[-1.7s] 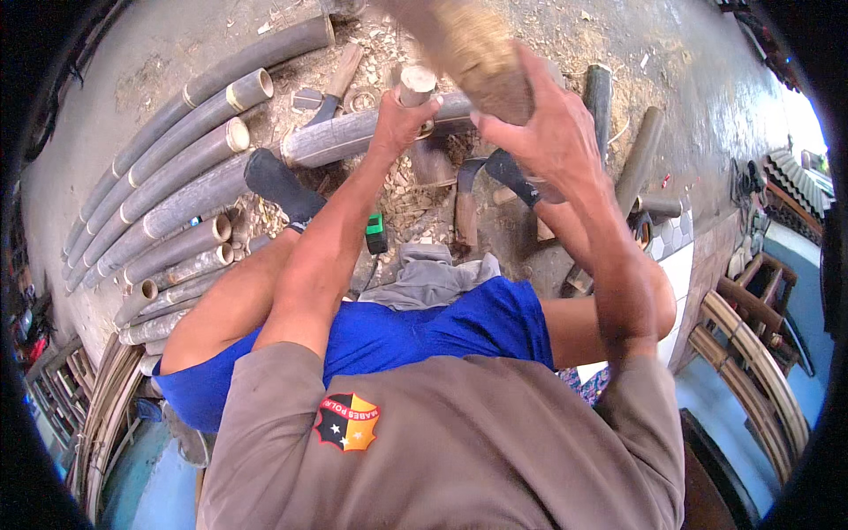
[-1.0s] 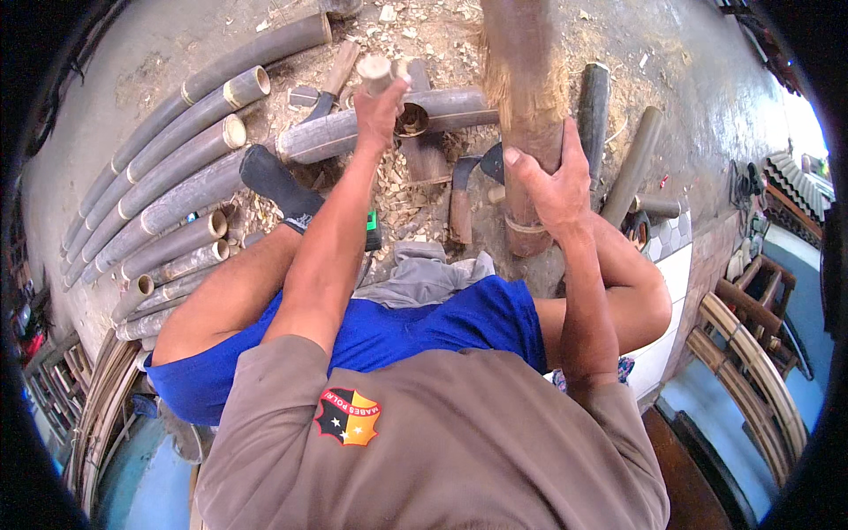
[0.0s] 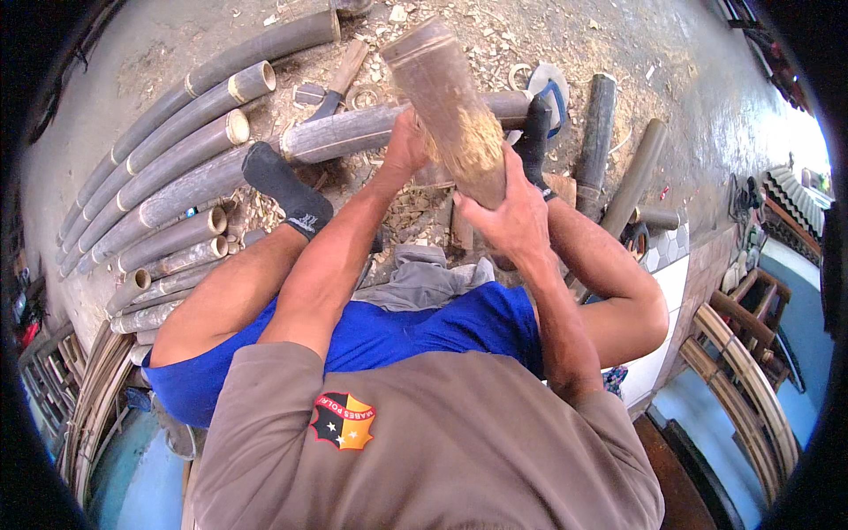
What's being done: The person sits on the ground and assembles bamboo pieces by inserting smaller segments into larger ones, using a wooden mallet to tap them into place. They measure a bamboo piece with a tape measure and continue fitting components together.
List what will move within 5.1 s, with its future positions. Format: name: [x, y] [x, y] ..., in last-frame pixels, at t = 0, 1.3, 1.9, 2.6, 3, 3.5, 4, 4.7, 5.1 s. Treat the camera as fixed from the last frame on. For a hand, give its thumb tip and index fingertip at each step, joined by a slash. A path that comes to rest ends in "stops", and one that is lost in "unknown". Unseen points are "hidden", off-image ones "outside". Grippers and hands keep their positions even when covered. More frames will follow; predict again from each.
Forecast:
frayed brown bamboo mallet: [466, 143] [530, 159] [571, 168] [543, 192] [546, 191] [544, 195] [563, 150] [520, 187] [514, 188]
wooden-handled chisel: [415, 132] [368, 109] [442, 80] [449, 140] [446, 139] [441, 135] [450, 103] [449, 143] [443, 140]
left hand: [458, 131]/[453, 113] [373, 138]/[383, 105] [460, 92]/[447, 67] [470, 164]/[473, 139] [472, 162]/[471, 136] [464, 153]/[460, 126] [474, 118]/[468, 94] [463, 164]/[462, 132] [459, 159]/[458, 131]
right hand: [465, 201]/[503, 144] [506, 201]/[525, 176] [537, 218]/[556, 187] [505, 259]/[538, 217] [501, 262]/[532, 222] [466, 231]/[503, 190] [494, 197]/[535, 166] [496, 233]/[519, 200] [488, 240]/[515, 201]

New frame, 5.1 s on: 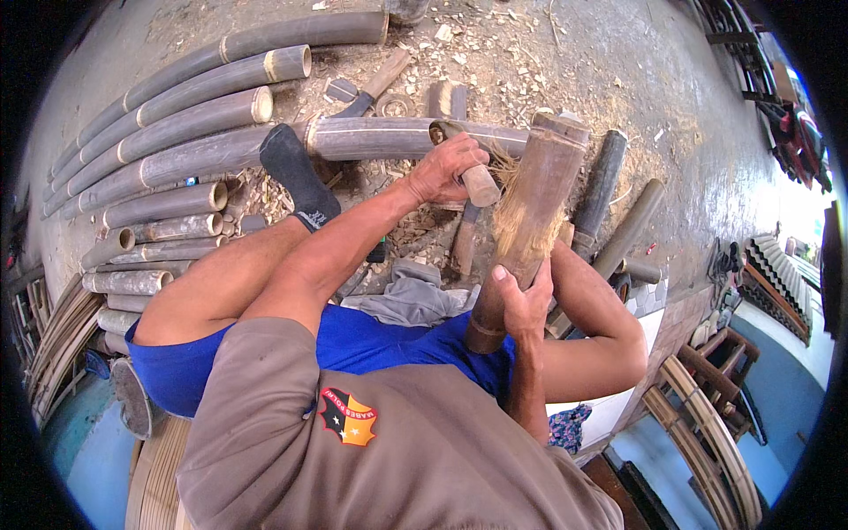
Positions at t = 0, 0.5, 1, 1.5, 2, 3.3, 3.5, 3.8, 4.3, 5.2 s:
frayed brown bamboo mallet: [529, 225] [574, 237] [539, 222] [505, 203] [574, 227] [542, 218] [560, 216] [582, 207] [533, 181] [589, 158]
wooden-handled chisel: [468, 167] [465, 164] [469, 163] [463, 157] [467, 147] [479, 163] [478, 156] [476, 148] [473, 166] [370, 65]
left hand: [479, 188]/[485, 161] [471, 184]/[477, 158] [482, 185]/[486, 158] [485, 182]/[486, 157] [488, 165]/[485, 141] [494, 184]/[496, 161] [492, 179]/[490, 155] [491, 168]/[495, 144] [492, 185]/[491, 169] [406, 80]/[375, 55]
right hand: [498, 270]/[526, 237] [483, 273]/[522, 239] [493, 275]/[529, 245] [468, 249]/[501, 227] [477, 250]/[520, 220] [507, 264]/[540, 237] [498, 255]/[540, 227] [506, 239]/[544, 215] [501, 225]/[536, 200] [579, 174]/[605, 169]

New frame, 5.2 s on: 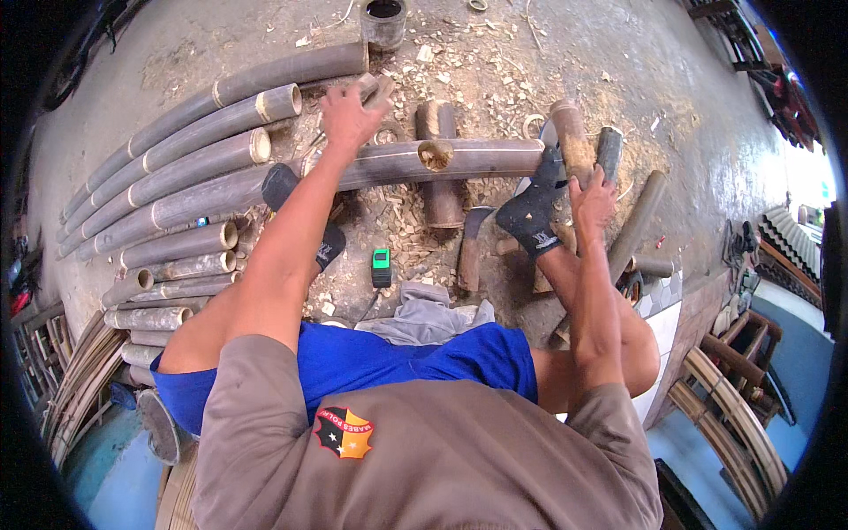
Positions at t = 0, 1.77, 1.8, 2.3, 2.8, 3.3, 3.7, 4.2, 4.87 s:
wooden-handled chisel: [352, 98] [335, 102] stops
curved carving knife: [469, 249] [419, 193] [419, 193] [437, 200] [451, 194] [465, 177] [484, 204] [482, 197] [424, 229]
left hand: [390, 107]/[357, 86] [425, 164]/[407, 143] [427, 163]/[408, 143] [434, 168]/[412, 139] [439, 174]/[408, 144] [439, 172]/[404, 149] [453, 190]/[411, 137] [450, 190]/[412, 141] [419, 185]/[411, 134]
right hand: [573, 176]/[598, 166] [416, 186]/[404, 200] [415, 185]/[403, 199] [441, 187]/[429, 196] [444, 176]/[441, 207] [444, 171]/[466, 186] [470, 209]/[492, 213] [461, 189]/[486, 211] [424, 206]/[421, 216]

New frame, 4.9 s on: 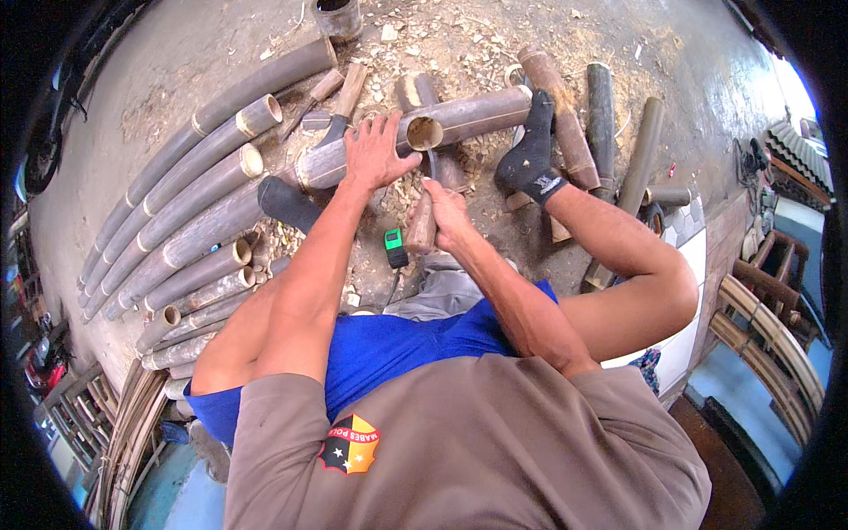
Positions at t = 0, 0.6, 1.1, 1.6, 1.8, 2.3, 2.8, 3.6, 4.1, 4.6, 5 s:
curved carving knife: [428, 201] [402, 202] [437, 191] [487, 153] [480, 152] [462, 151] [437, 168] [459, 114] [418, 168] [379, 139] [446, 221]
left hand: [415, 161]/[394, 113] [421, 162]/[396, 115] [408, 163]/[397, 115] [406, 163]/[399, 116] [405, 164]/[397, 117] [406, 159]/[396, 112] [425, 141]/[395, 117] [432, 126]/[398, 129] [403, 160]/[384, 126] [381, 148]/[379, 134] [422, 154]/[409, 122]
right hand: [424, 179]/[423, 190] [404, 179]/[398, 182] [432, 174]/[431, 182] [495, 163]/[457, 154] [481, 162]/[450, 159] [468, 163]/[455, 129] [422, 178]/[429, 165] [462, 130]/[464, 123] [405, 171]/[408, 169] [374, 110]/[372, 116] [424, 213]/[437, 207]

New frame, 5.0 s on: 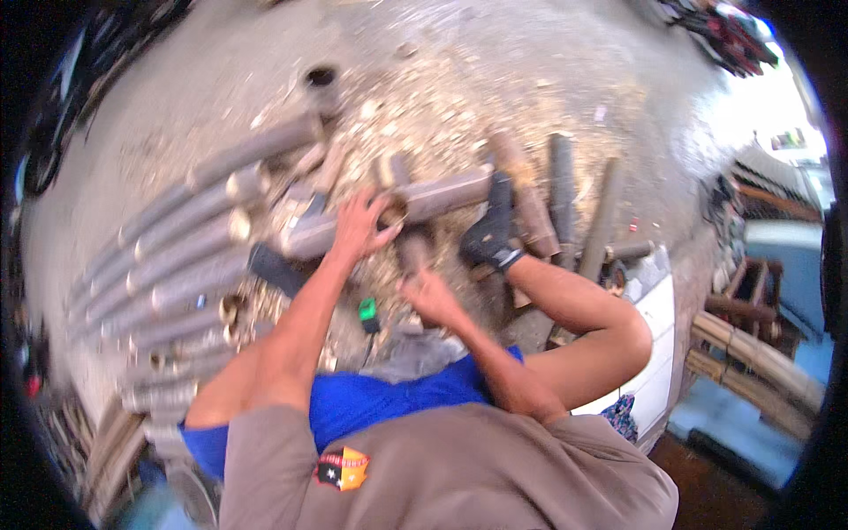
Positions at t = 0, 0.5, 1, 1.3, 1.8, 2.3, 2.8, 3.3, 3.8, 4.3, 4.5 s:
frayed brown bamboo mallet: [525, 192] [525, 192] [515, 189] [511, 181] [511, 171] [521, 192] [521, 192] [508, 176] [536, 129] [564, 122] [530, 112]
short dark bamboo segment: [562, 195] [562, 195] [562, 195] [562, 195] [562, 195] [561, 189] [500, 161] [348, 157] [370, 173] [388, 188] [386, 186]
left hand: [396, 229]/[385, 200] [392, 230]/[382, 222] [379, 185]/[371, 190] [335, 171]/[320, 163] [411, 185]/[398, 171] [384, 200]/[375, 187] [460, 203]/[474, 158] [380, 152]/[338, 127] [406, 176]/[354, 143] [425, 192]/[376, 154] [422, 194]/[374, 155]
right hand: [397, 284]/[410, 278] [429, 231]/[441, 223] [511, 214]/[532, 201] [509, 210]/[532, 200] [508, 205]/[529, 195] [547, 202]/[575, 201] [515, 196]/[520, 195] [515, 195]/[529, 192] [529, 176]/[543, 163] [571, 172]/[604, 85] [546, 198]/[577, 81]

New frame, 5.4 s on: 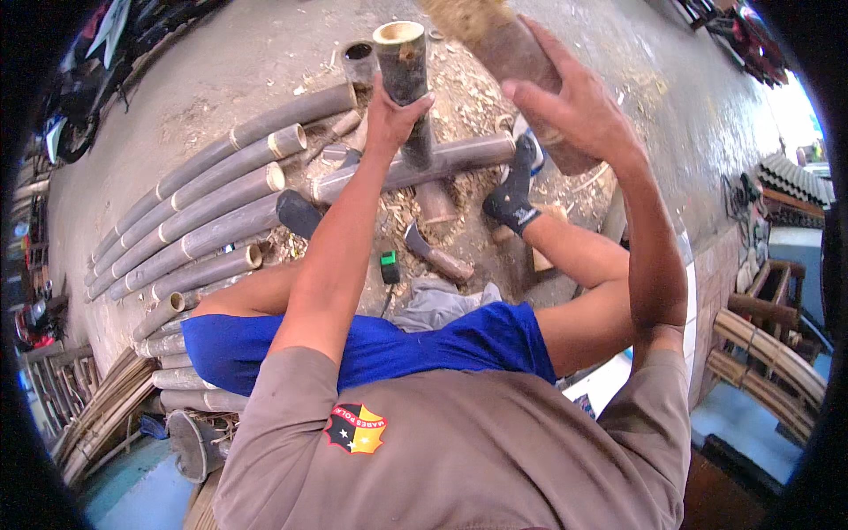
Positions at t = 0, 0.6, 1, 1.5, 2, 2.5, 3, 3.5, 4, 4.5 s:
frayed brown bamboo mallet: [497, 46] [441, 11] [418, 17] [418, 9] outside outside [439, 16] [534, 68] [577, 149] [577, 149]
left hand: [432, 100]/[402, 76] [420, 91]/[394, 74] [420, 91]/[393, 71] [422, 96]/[394, 75] [422, 101]/[397, 80] [425, 101]/[401, 77] [418, 105]/[396, 85] [424, 112]/[403, 93] [406, 78]/[377, 67] [411, 89]/[387, 77]
right hand: [511, 88]/[526, 21] [451, 38]/outside [454, 45]/outside [452, 43]/outside [459, 26]/outside outside [471, 57]/[458, 4] [536, 111]/[559, 75] [464, 211]/[466, 206] [413, 258]/[422, 244]

